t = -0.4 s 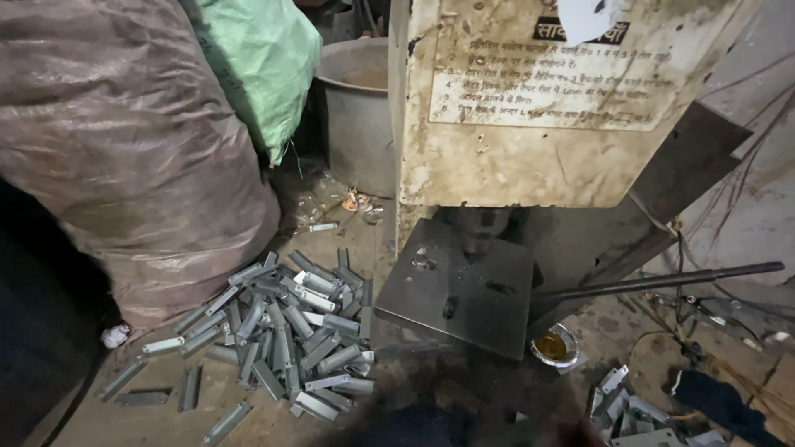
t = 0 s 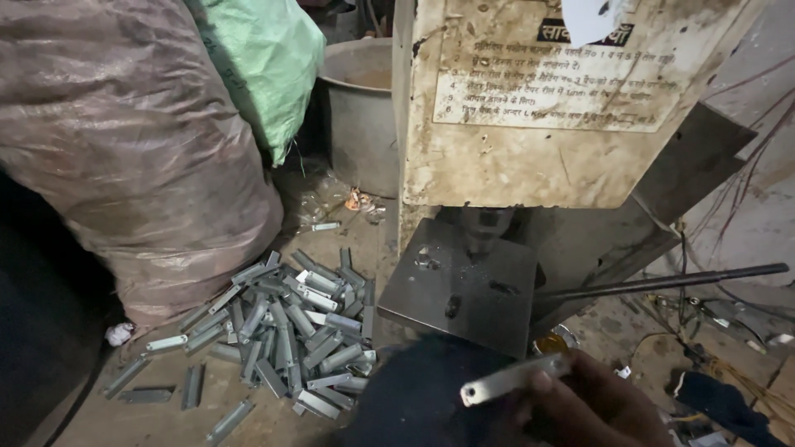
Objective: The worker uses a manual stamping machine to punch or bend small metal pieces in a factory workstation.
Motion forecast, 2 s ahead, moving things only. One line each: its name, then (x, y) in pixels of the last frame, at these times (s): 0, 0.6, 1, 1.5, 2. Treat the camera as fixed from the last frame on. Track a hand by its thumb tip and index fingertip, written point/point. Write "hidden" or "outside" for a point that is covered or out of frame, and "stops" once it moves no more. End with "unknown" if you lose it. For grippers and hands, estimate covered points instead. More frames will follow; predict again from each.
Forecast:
small grey metal channel piece with a hole: (514, 379) (452, 267) (461, 262) (453, 245) (460, 259)
left hand: (483, 427)/(504, 421) (446, 296)/(436, 279) (455, 281)/(430, 253) (462, 275)/(436, 241) (465, 288)/(443, 255)
right hand: (546, 377)/(547, 380) (593, 351)/(573, 364) (691, 393)/(666, 407) outside (624, 405)/(611, 375)

